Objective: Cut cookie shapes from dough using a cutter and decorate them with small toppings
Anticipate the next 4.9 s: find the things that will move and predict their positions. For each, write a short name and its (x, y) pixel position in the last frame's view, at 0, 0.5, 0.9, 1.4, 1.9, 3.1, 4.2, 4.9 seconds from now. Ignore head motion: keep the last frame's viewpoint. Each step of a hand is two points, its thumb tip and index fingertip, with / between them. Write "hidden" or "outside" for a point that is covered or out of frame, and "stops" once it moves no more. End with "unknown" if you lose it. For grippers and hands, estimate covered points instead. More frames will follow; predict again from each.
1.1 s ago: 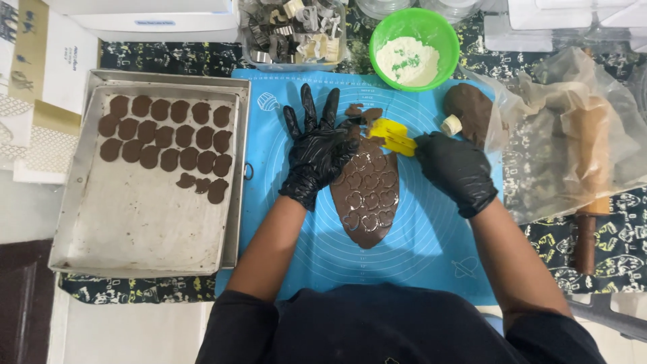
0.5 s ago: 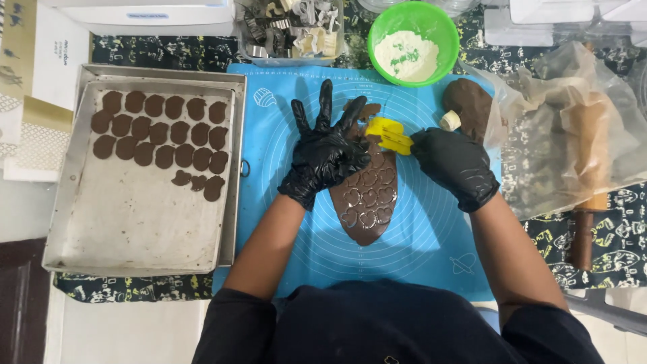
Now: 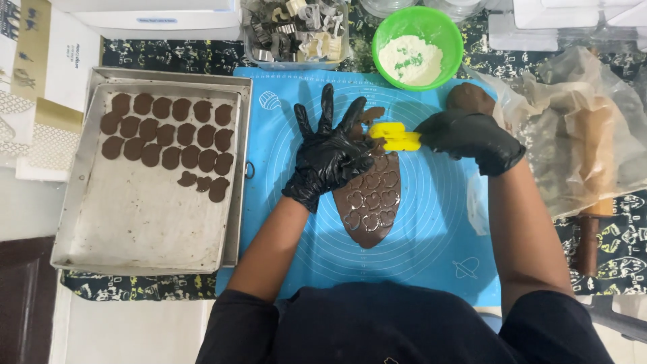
yellow plastic scraper: (394, 136) (375, 124) (397, 113) (396, 115) (390, 144) (389, 128) (370, 112) (369, 123)
chocolate dough scraps: (370, 115) (370, 115) (368, 106) (359, 105) stops
left hand: (377, 164)/(378, 120) (342, 123)/(343, 97) (382, 152)/(380, 106) (370, 129)/(370, 89) (323, 122)/(339, 96) (355, 136)/(348, 107) (360, 125)/(345, 91) (357, 129)/(354, 94)
right hand: (431, 145)/(416, 133) (412, 145)/(396, 118) (413, 143)/(412, 127) (417, 146)/(412, 136) (416, 161)/(419, 153) (409, 157)/(415, 148) (387, 141)/(391, 126) (392, 141)/(397, 132)

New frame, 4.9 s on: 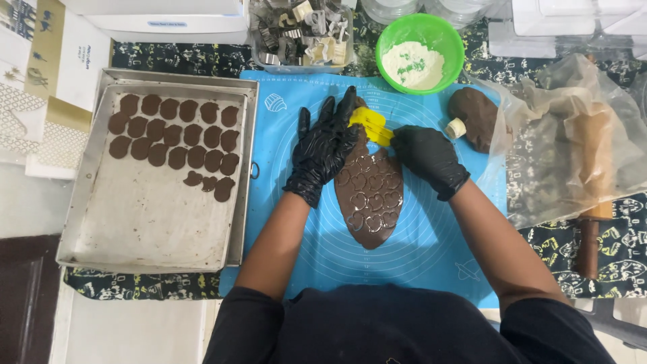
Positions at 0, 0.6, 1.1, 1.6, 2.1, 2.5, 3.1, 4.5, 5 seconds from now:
yellow plastic scraper: (371, 125) (383, 135) (378, 109) (376, 98) (406, 101) (422, 125) (416, 155) (412, 171) (414, 179)
left hand: (361, 130)/(358, 96) (358, 128)/(351, 101) (306, 97)/(320, 89) (371, 137)/(347, 92) (380, 152)/(373, 105) (382, 143)/(379, 106) (352, 140)/(335, 106) (341, 131)/(328, 101) (339, 131)/(329, 102)
right hand: (394, 143)/(399, 134) (409, 135)/(407, 131) (408, 131)/(405, 117) (405, 127)/(399, 109) (425, 137)/(424, 114) (441, 156)/(443, 138) (420, 187)/(427, 187) (416, 196)/(424, 199) (417, 208)/(420, 207)

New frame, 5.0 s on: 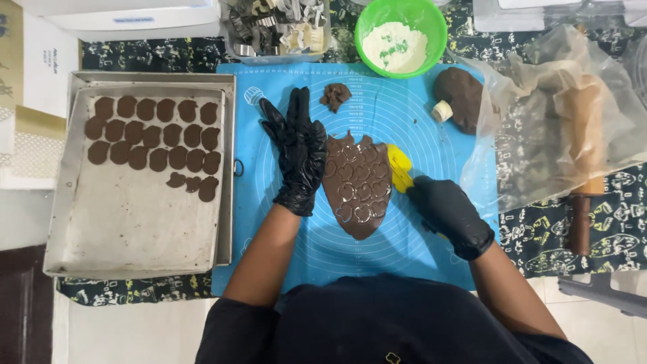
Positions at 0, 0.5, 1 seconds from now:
right hand: (404, 198)/(408, 196) (405, 197)/(405, 180) (406, 193)/(406, 188)

